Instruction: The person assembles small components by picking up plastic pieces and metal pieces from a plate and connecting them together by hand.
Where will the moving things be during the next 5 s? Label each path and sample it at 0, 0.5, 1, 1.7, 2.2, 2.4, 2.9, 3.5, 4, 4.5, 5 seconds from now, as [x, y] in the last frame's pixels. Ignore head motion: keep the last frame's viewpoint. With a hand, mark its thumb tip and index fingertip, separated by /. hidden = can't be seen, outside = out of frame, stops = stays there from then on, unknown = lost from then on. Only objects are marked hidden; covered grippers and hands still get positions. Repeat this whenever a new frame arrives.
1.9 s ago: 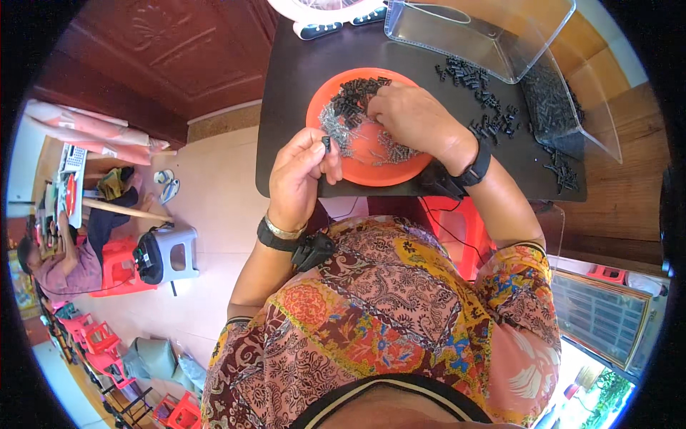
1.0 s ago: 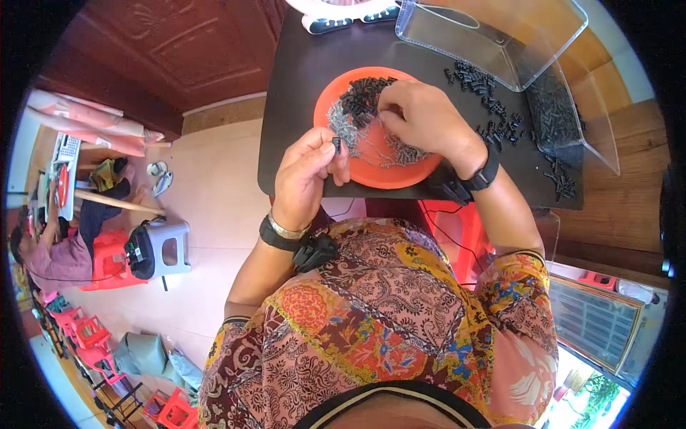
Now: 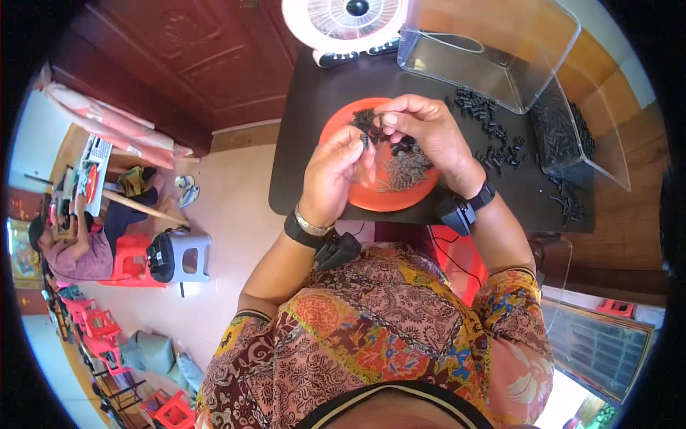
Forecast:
small black plastic piece: [364, 139] [383, 145] [379, 148] [373, 141] [372, 145] [372, 146] [372, 150] hidden hidden hidden hidden
small black plastic piece: hidden hidden hidden hidden hidden hidden hidden [453, 104] [451, 99] [414, 100] [345, 153]
left hand: [356, 139]/[365, 151] [373, 147]/[382, 160] [372, 148]/[378, 162] [360, 140]/[373, 147] [362, 144]/[372, 147] [361, 146]/[369, 152] [356, 148]/[368, 151] [333, 148]/[349, 155] [329, 160]/[345, 167] [340, 159]/[353, 164] [341, 153]/[357, 154]
right hand: [386, 116]/[377, 115] [389, 130]/[379, 131] [382, 137]/[380, 138] [376, 155]/[374, 126] [380, 155]/[381, 136] [378, 156]/[379, 135] [373, 159]/[375, 141] [566, 89]/[572, 77] [454, 101]/[453, 95] [424, 100]/[413, 91] [361, 161]/[350, 148]

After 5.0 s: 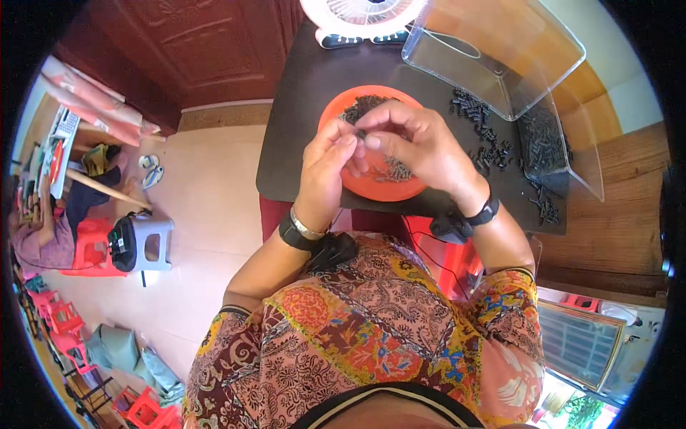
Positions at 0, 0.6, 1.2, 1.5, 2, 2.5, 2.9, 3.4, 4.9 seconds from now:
small black plastic piece: [360, 134] [363, 139] [359, 141] [357, 146] [324, 131] [332, 135] [347, 141] [361, 144] [338, 140]
left hand: [348, 135]/[361, 138] [353, 140]/[361, 144] [350, 145]/[356, 147] [348, 142]/[357, 148] [314, 133]/[327, 137] [323, 136]/[331, 142] [337, 141]/[345, 146] [352, 145]/[357, 150] [329, 139]/[340, 145]
right hand: [369, 145]/[358, 131] [379, 149]/[378, 137] [365, 154]/[364, 134] [361, 159]/[355, 136] [401, 162]/[396, 154] [381, 167]/[377, 160] [387, 134]/[383, 129] [392, 118]/[386, 116] [386, 118]/[385, 113]

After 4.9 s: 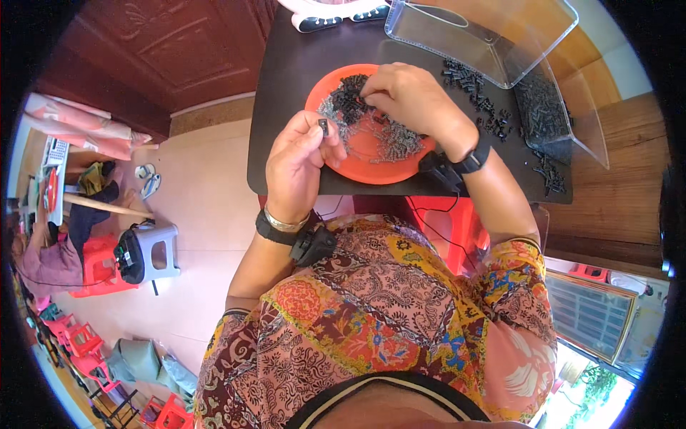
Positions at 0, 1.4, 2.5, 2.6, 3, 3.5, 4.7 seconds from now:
small black plastic piece: [324, 127] [353, 133] [343, 134] [336, 125] [342, 125] [355, 131] hidden
left hand: [314, 127]/[327, 132] [343, 136]/[351, 146] [332, 133]/[349, 131] [328, 127]/[343, 129] [333, 126]/[340, 134] [346, 133]/[350, 140] [307, 124]/[322, 125]
right hand: [374, 97]/[373, 91] [357, 119]/[351, 124] [338, 123]/[337, 123] [340, 125]/[335, 119] [354, 138]/[352, 111] [364, 141]/[365, 124] [491, 121]/[489, 115]

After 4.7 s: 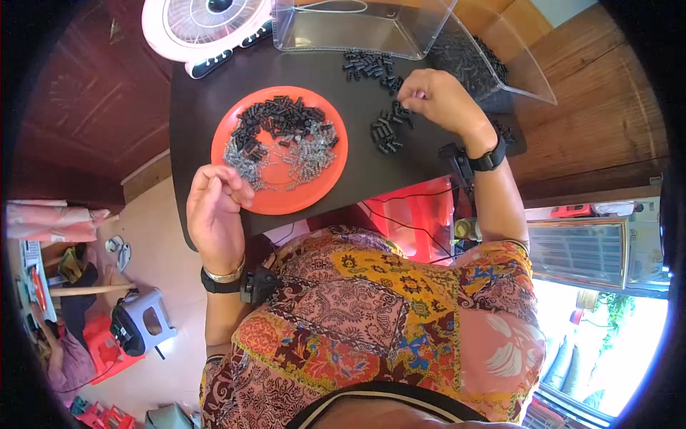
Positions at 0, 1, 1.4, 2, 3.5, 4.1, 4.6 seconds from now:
small black plastic piece: hidden [291, 148] [257, 176] [251, 182] [229, 177] [255, 171] [229, 154]
left hand: [210, 179]/[226, 175] [247, 175]/[261, 170] [246, 177]/[256, 164] [241, 177]/[257, 178] [216, 177]/[235, 180] [246, 167]/[257, 181] [215, 155]/[236, 155]
right hand: [408, 99]/[405, 94] [299, 149]/[285, 133] [263, 173]/[257, 164] [263, 188]/[248, 171] [276, 155]/[277, 147] [271, 166]/[266, 155] [254, 153]/[244, 141]

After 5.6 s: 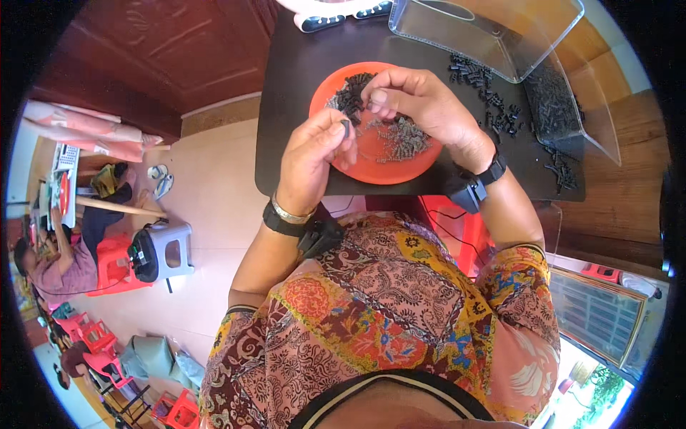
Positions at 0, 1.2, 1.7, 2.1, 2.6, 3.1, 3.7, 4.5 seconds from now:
left hand: [339, 123]/[348, 136] [339, 120]/[345, 137] [337, 118]/[345, 133] [348, 120]/[351, 130] [339, 117]/[345, 127] [338, 118]/[351, 120] [338, 122]/[356, 125] [299, 120]/[318, 124]
right hand: [373, 98]/[366, 102] [361, 127]/[351, 125] [352, 106]/[342, 108] [352, 109]/[347, 112] [350, 133]/[340, 104] [355, 140]/[345, 108] [359, 138]/[357, 116] [599, 77]/[613, 57]

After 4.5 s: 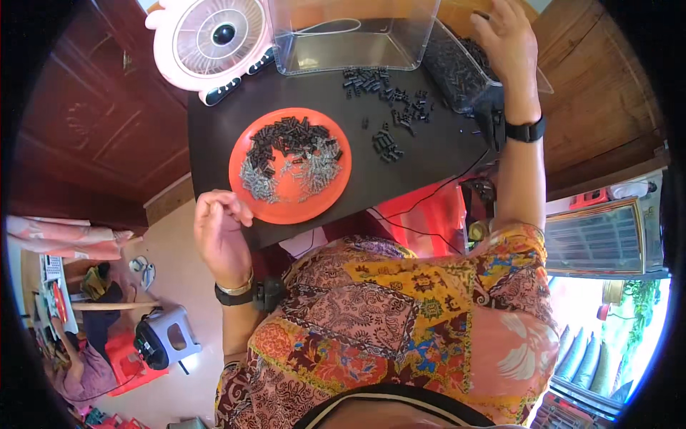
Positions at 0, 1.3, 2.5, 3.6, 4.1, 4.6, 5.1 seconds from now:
small black plastic piece: hidden [276, 182] [213, 193] [229, 206] [252, 182] [278, 189] [261, 196]
left hand: [210, 205]/[228, 201] [263, 188]/[280, 189] [205, 196]/[220, 198] [221, 208]/[232, 212] [244, 183]/[257, 188] [272, 188]/[278, 195] [255, 196]/[271, 192]
right hand: [481, 17]/outside [287, 182]/[286, 177] [269, 182]/[255, 174] [284, 179]/[281, 174] [287, 155]/[284, 151] [283, 175]/[287, 171] [268, 205]/[262, 188]

